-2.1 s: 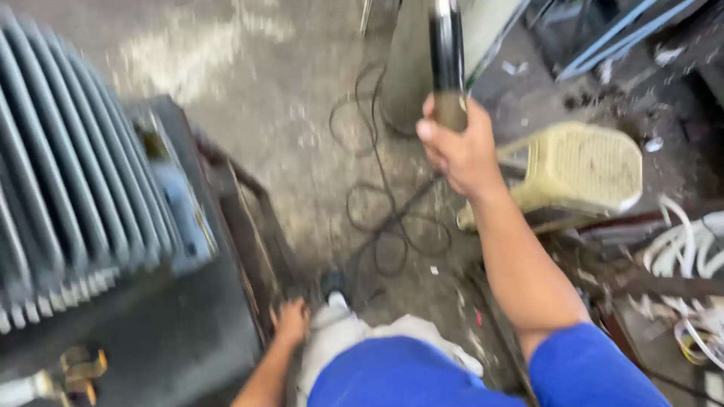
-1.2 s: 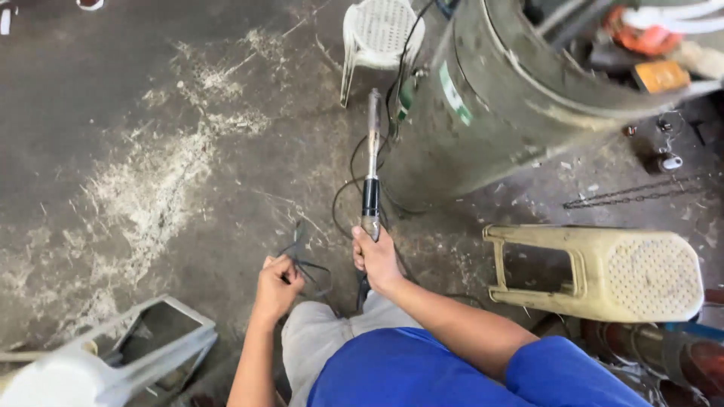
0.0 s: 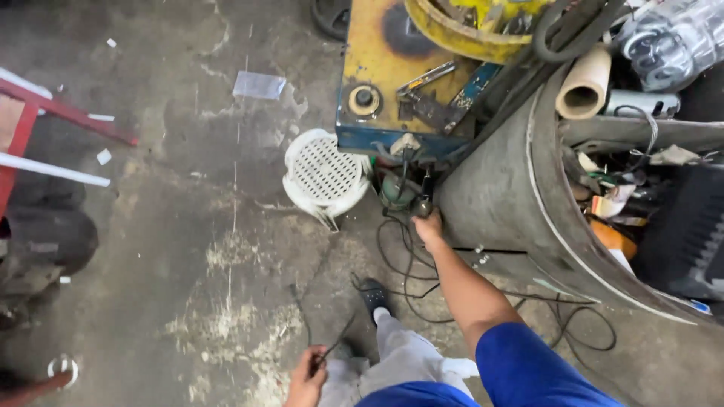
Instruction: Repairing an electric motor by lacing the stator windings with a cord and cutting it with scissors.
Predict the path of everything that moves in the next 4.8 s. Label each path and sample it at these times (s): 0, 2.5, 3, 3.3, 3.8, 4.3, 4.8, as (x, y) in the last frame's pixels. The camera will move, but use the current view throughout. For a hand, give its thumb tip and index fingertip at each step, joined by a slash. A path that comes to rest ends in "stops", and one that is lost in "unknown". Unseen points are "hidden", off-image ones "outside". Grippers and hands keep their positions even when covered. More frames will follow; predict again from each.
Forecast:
right hand: (413, 216)/(424, 208) outside outside outside outside outside outside

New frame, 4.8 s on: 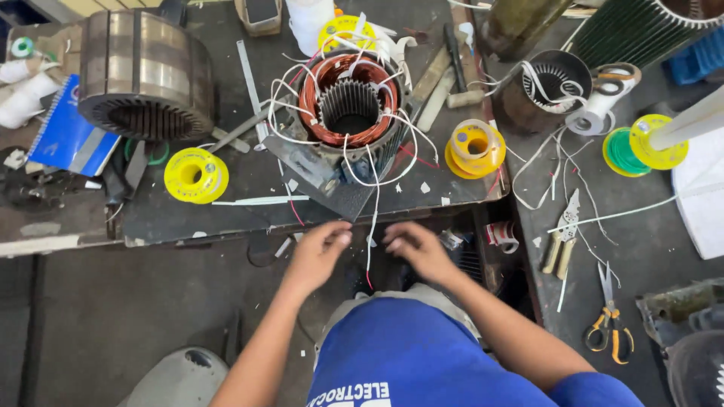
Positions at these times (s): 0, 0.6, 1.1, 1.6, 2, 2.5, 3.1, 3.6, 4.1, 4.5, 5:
red lead wire with white sleeve: (374, 215) (396, 211) (404, 232) (407, 225) (391, 231) (397, 241) (404, 232) (401, 234) (399, 230) (388, 233) (392, 239)
left hand: (346, 235)/(350, 224) (407, 220)/(418, 226) (401, 217)/(419, 240) (425, 282)/(436, 282) (410, 331)/(418, 341) (431, 381)/(435, 379) (412, 360)/(407, 375) (407, 351)/(401, 366) (410, 356)/(405, 371) (422, 360)/(411, 370) (413, 355)/(401, 366)
right hand: (392, 242)/(387, 231) (429, 285)/(419, 282) (450, 319)/(442, 326) (449, 318)/(436, 323) (432, 317)/(426, 312) (394, 291)/(396, 270) (406, 283)/(410, 249) (397, 277)/(402, 267) (391, 251)/(399, 249) (389, 223)/(384, 226) (390, 217)/(387, 226)

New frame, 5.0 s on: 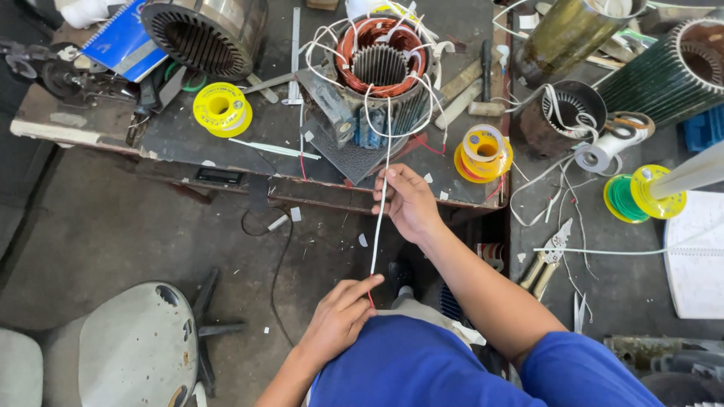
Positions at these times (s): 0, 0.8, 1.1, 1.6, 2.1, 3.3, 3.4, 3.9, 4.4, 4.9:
red lead wire with white sleeve: (384, 198) (386, 186) (387, 192) (392, 196) (394, 195) (393, 194) (393, 192) (378, 181) (306, 145) (306, 145)
left hand: (375, 306)/(360, 313) (322, 267)/(327, 274) (367, 261)/(370, 255) (395, 263)/(405, 263) (391, 241)/(404, 243) (384, 161)/(394, 176) (384, 165)/(395, 179) (368, 255)/(372, 269) (364, 238)/(360, 217) (324, 255)/(332, 256)
right hand: (387, 171)/(383, 178) (387, 265)/(379, 261) (389, 278)/(384, 269) (397, 289)/(385, 293) (399, 294)/(389, 301) (399, 283)/(394, 302) (396, 288)/(391, 304) (404, 297)/(406, 311) (439, 262)/(435, 263) (441, 160)/(444, 135)

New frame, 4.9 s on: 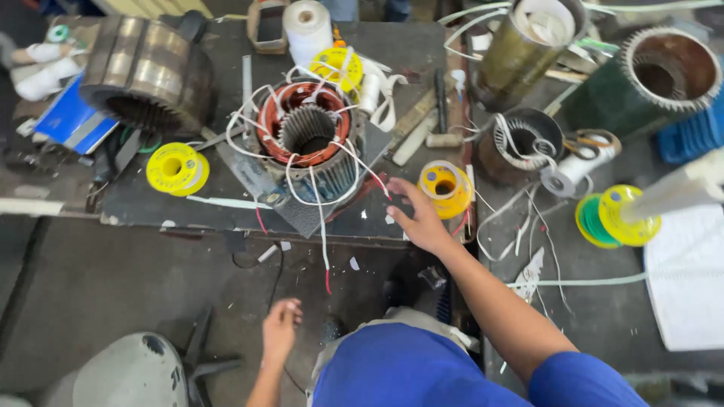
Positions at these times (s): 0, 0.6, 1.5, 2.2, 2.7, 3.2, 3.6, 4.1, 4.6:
dark square base plate: (308, 213) (308, 211) (344, 193) stops
red lead wire with white sleeve: (369, 172) (369, 172) (263, 215) (335, 242) (331, 237) (302, 210) stops
left hand: (290, 304)/(300, 304) (312, 236)/(278, 212) (267, 232)/(274, 219) (366, 286)/(372, 289) (354, 307)/(359, 305) (199, 212)/(206, 209) (246, 208)/(246, 197) (245, 201)/(247, 195) (234, 201)/(240, 193)
right hand: (389, 208)/(392, 181) (373, 181)/(374, 162) (270, 268)/(268, 247) (384, 315)/(372, 317) (402, 296)/(393, 294) (330, 284)/(325, 271) (346, 294)/(348, 281) (367, 327)/(366, 316) (374, 340)/(372, 331)

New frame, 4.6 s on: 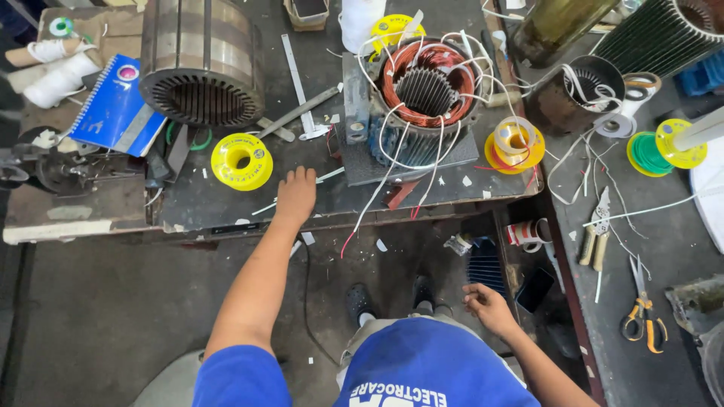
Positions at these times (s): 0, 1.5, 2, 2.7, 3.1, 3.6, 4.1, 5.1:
red lead wire with white sleeve: (434, 170) hidden hidden (479, 181) (499, 150) (490, 156) (462, 166) (462, 166)
red lead wire with white sleeve: hidden hidden hidden (506, 160) (518, 126) (505, 119) (498, 126) (492, 160)
bunch of white insulation sleeves: (303, 189) (296, 97) (356, 25) (323, 55) (305, 88) (346, 114) (346, 152) (311, 178)
left hand: (307, 185)/(310, 176) (300, 115)/(312, 127) (364, 59)/(370, 30) (316, 80)/(316, 74) (297, 111)/(292, 101) (309, 114)/(312, 97) (319, 155)/(325, 146) (294, 187)/(306, 179)
right hand: (469, 298)/(463, 291) (511, 150)/(541, 135) (527, 185)/(521, 202) (504, 213)/(505, 208) (542, 174)/(526, 178) (530, 156)/(514, 155) (526, 153)/(514, 154) (543, 211)/(535, 208)

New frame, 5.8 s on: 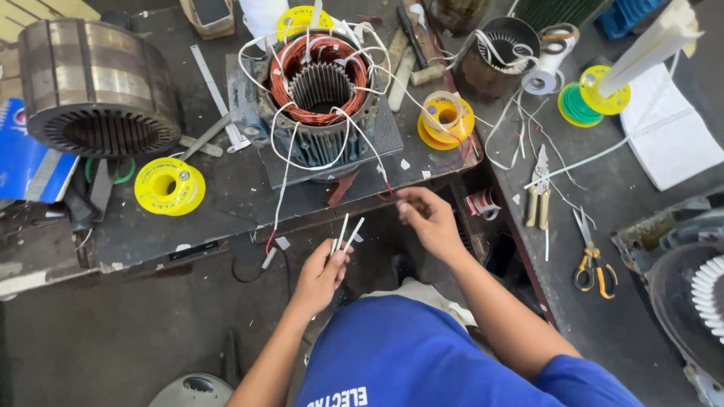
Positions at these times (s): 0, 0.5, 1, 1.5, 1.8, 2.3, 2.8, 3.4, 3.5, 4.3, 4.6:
red lead wire with white sleeve: (373, 153) (373, 153) (373, 153) (373, 153) (373, 153) (373, 153) (373, 153) (373, 153) (373, 153) (377, 187) (424, 168)
bunch of white insulation sleeves: (342, 243) (276, 215) (229, 194) (234, 199) stops
single white insulation sleeve: hidden (414, 222) (429, 227) (389, 220) (398, 237) (451, 222) (438, 212) (425, 196) (420, 227) (325, 247) (341, 263)
left hand: (341, 251)/(352, 253) (275, 233)/(280, 227) (250, 196)/(235, 175) (369, 239)/(370, 223) (333, 140)/(331, 136) (315, 53)/(313, 44) (319, 53)/(318, 44) (377, 159)/(376, 149) (405, 220)/(405, 210) (339, 232)/(342, 225) (348, 252)/(353, 247)
right hand: (401, 207)/(399, 194) (423, 178)/(422, 179) (409, 203)/(405, 198) (387, 218)/(384, 218) (396, 237)/(392, 237) (453, 225)/(450, 225) (439, 213)/(436, 213) (425, 196)/(420, 195) (404, 211)/(400, 212) (386, 249)/(383, 250) (405, 226)/(402, 222)

